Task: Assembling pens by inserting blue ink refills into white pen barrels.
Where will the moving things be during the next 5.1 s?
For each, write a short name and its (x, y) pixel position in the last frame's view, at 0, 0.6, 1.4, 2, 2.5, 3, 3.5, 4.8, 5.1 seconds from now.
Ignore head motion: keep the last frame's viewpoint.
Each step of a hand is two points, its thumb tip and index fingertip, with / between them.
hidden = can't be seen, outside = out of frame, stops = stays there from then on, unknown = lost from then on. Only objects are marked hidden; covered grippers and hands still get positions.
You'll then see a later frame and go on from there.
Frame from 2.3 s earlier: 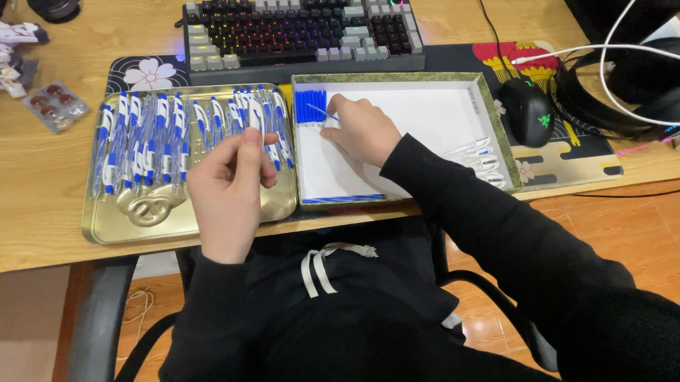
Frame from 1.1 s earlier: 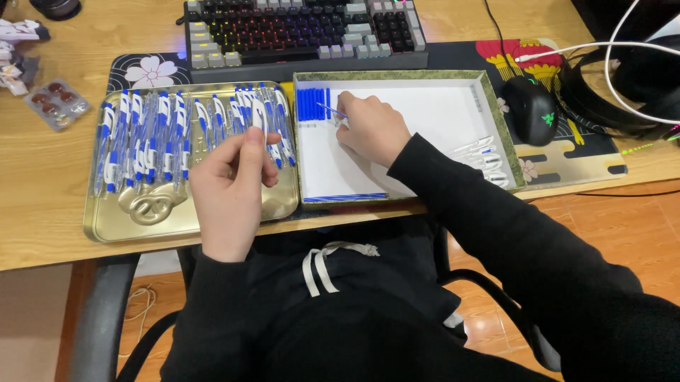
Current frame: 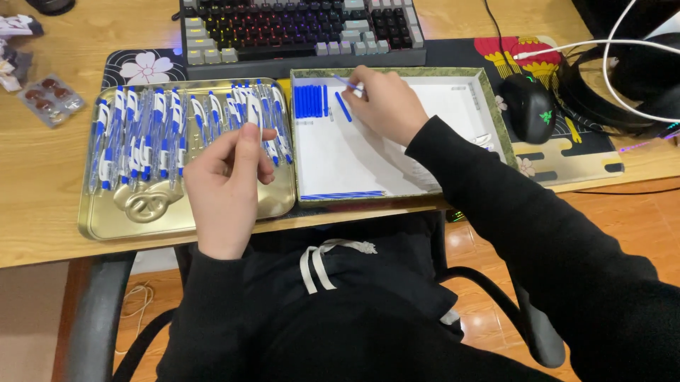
blue ink refill: (354, 87) (331, 108) (338, 97) (311, 128) (349, 100) (420, 94) (527, 80) (400, 23) (442, 32)
clear pen barrel with white clip: (254, 125) (243, 125) (251, 127) (242, 123) (261, 126) (285, 161) (303, 164) (386, 57) (426, 71)
blue ink refill: hidden hidden hidden hidden hidden hidden hidden (338, 93) (365, 113)
blue pen plunger: (343, 106) (339, 113) (341, 103) (338, 93) (336, 97) (329, 101) stops
left hand: (250, 127)/(266, 176) (242, 126)/(259, 173) (250, 128)/(264, 178) (242, 125)/(258, 174) (255, 126)/(269, 175) (281, 143)/(287, 128) (292, 141)/(281, 116) (319, 151)/(327, 144) (328, 155)/(331, 150)
right hand: (344, 91)/(348, 87) (327, 130)/(332, 119) (336, 110)/(337, 110) (310, 132)/(322, 131) (349, 103)/(343, 92) (403, 96)/(395, 112) (525, 81)/(523, 84) (357, 24)/(339, 25) (389, 49)/(388, 59)

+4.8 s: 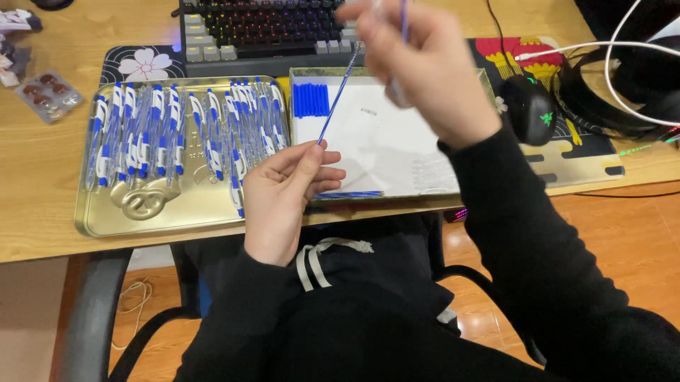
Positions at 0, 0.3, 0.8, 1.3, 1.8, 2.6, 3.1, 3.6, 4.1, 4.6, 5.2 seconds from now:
blue ink refill: (404, 23) (446, 34) (453, 81) (508, 74) (456, 118) (467, 123) (482, 89) (386, 144) (364, 177) (376, 151) (414, 128)
clear pen barrel with white clip: (389, 58) (427, 73) (451, 78) (485, 85) (449, 120) (452, 143) stops
blue ink refill: (339, 95) (366, 117) (360, 188) (362, 196) (362, 196) (362, 196) (362, 196) hidden hidden hidden hidden
clear pen barrel with white clip: (201, 125) (201, 125) (201, 125) (201, 125) (201, 125) (201, 125) (186, 123) (327, 155) (312, 151) (318, 154) (357, 161)
blue pen plunger: hidden hidden hidden hidden hidden hidden hidden (272, 113) (241, 107) (253, 110) (360, 131)
left hand: (319, 151)/(327, 144) (327, 155)/(330, 150) (352, 180)/(355, 153) (349, 207)/(338, 206) (346, 211)/(343, 201) (206, 141)/(187, 125) (180, 134)/(168, 107) (309, 144)/(306, 141) (289, 141)/(277, 129) (308, 144)/(322, 151) (358, 172)/(352, 167)
right hand: (360, 23)/(342, 24) (392, 49)/(391, 60) (447, 98)/(459, 108) (489, 83)/(473, 95) (439, 128)/(440, 124) (450, 143)/(455, 143) (458, 91)/(460, 101) (364, 137)/(347, 138) (331, 170)/(319, 154) (362, 146)/(335, 149) (358, 143)/(352, 130)

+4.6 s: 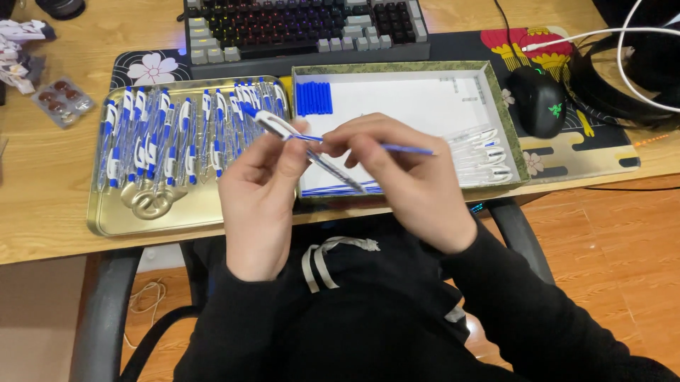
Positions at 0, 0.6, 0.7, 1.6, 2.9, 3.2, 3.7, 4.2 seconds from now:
blue ink refill: (367, 144) (405, 120) (426, 104) (348, 112) hidden (406, 14) (467, 11) (474, 77)
clear pen barrel with white clip: (303, 146) (344, 153) (352, 150) (284, 151) (417, 59) (403, 64) (459, 46) (472, 74)
blue pen plunger: (248, 108) (354, 126) (366, 120) (346, 99) stops
blue ink refill: hidden hidden hidden hidden (307, 73) (321, 82) (352, 159) (363, 170)
left hand: (300, 140)/(316, 147) (353, 167)/(347, 162) (353, 169)/(352, 162) (275, 137)/(288, 124) (310, 146)/(331, 140) (319, 149)/(337, 141) (336, 170)/(337, 161) (385, 200)/(365, 191)
right hand: (352, 139)/(326, 144) (350, 138)/(344, 125) (368, 117)/(361, 118) (324, 113)/(323, 143) outside/(401, 18) (363, 17)/(356, 36) (425, 17)/(447, 45) (474, 87)/(485, 99)

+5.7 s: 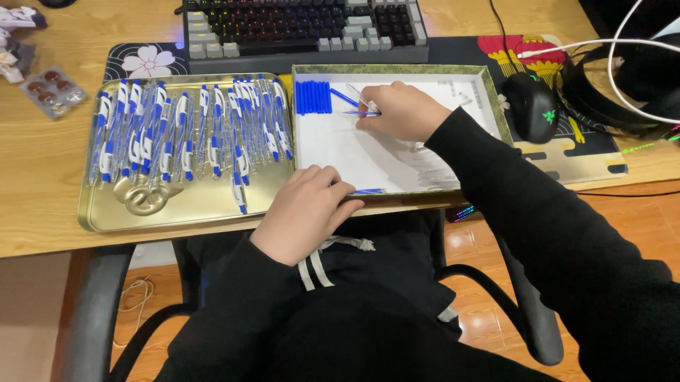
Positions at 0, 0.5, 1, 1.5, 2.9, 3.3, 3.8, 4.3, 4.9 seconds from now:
blue ink refill: (367, 114) (430, 70) (475, 135) (545, 72) (526, 88) (567, 42) (458, 157) (414, 164) (394, 184)
clear pen barrel with white clip: (363, 100) (427, 56) (458, 145) (455, 141) (455, 141) (455, 141) hidden hidden hidden
clear pen barrel with white clip: (203, 124) (203, 124) (203, 124) (203, 124) (208, 121) (248, 52) (343, 141) (315, 156) (337, 153)
blue pen plunger: hidden hidden hidden hidden hidden outside (341, 78) (302, 99) (292, 112)
left hand: (357, 205)/(351, 194) (357, 205)/(350, 198) (357, 208)/(355, 187) (205, 130)/(184, 116) (203, 144)/(199, 150) (252, 118)/(240, 84) (342, 158)/(340, 143) (306, 135)/(318, 140) (316, 146)/(322, 135)
right hand: (357, 128)/(366, 112) (431, 76)/(441, 81) (463, 155)/(460, 156) (534, 79)/(512, 92) (523, 97)/(520, 89) (548, 47)/(531, 70) (424, 154)/(410, 166) (384, 162)/(360, 148) (364, 170)/(343, 153)

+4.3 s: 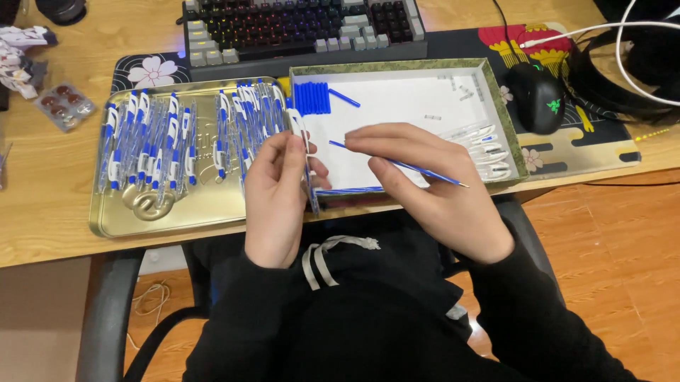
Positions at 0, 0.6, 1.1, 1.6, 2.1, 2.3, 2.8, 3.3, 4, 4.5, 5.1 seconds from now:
blue ink refill: (398, 163) (380, 184) (393, 154) (397, 141) (460, 66) (429, 58) (337, 76) (335, 64) (354, 61) (396, 38) (436, 15)
clear pen barrel with white clip: (304, 159) (321, 155) (333, 168) (355, 188) (365, 206) (341, 191) (264, 156) (271, 156) (320, 79) (406, 14) (424, 10)
blue pen plunger: (290, 104) (279, 117) (302, 128) (360, 148) (406, 102) (398, 91) (366, 98) (340, 103) stops
blue ink refill: hidden hidden hidden hidden hidden hidden hidden hidden hidden (309, 96) (348, 160)
left hand: (297, 139)/(310, 143) (305, 149)/(311, 138) (329, 161)/(329, 146) (367, 180)/(354, 175) (372, 190)/(376, 179) (342, 172)/(349, 156) (256, 131)/(271, 132) (257, 131)/(264, 117) (317, 152)/(328, 152) (306, 148)/(320, 143) (324, 166)/(329, 159)
right hand: (368, 162)/(344, 149) (350, 171)/(328, 154) (367, 152)/(343, 154) (363, 159)/(359, 155) (415, 86)/(404, 91) (394, 72)/(398, 84) (343, 82)/(346, 80) (323, 64)/(325, 73) (316, 86)/(309, 87) outside (409, 32)/(419, 47)

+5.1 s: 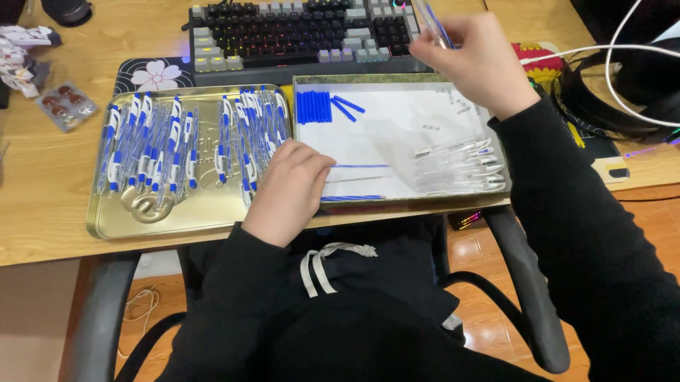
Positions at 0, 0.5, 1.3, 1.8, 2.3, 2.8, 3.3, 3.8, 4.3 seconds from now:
blue ink refill: (441, 29) (464, 74) (454, 111) (457, 130) (453, 124) (456, 114) (448, 110) (431, 88) (401, 126)
clear pen barrel with white clip: (430, 23) (466, 71) (446, 103) (460, 134) (456, 138) (456, 142) (456, 142) hidden hidden
blue ink refill: (351, 166) (360, 190) (369, 197) stops
clear pen with white clip and blue plunger: (225, 134) (225, 134) (225, 134) (225, 134) (225, 134) (225, 134) (231, 120) (319, 97) (370, 142)
left hand: (328, 170)/(333, 164) (367, 212)/(353, 200) (349, 210)/(350, 204) (350, 210)/(350, 206) (352, 209)/(350, 205) (241, 147)/(232, 137) (230, 148)/(212, 131) (294, 144)/(285, 131) (346, 164)/(345, 153)
right hand: (414, 43)/(423, 58) (465, 82)/(475, 86) (445, 116)/(446, 116) (456, 145)/(454, 140) (446, 134)/(448, 135) (449, 125)/(450, 124) (441, 117)/(438, 117) (411, 90)/(397, 109) (373, 133)/(359, 145)

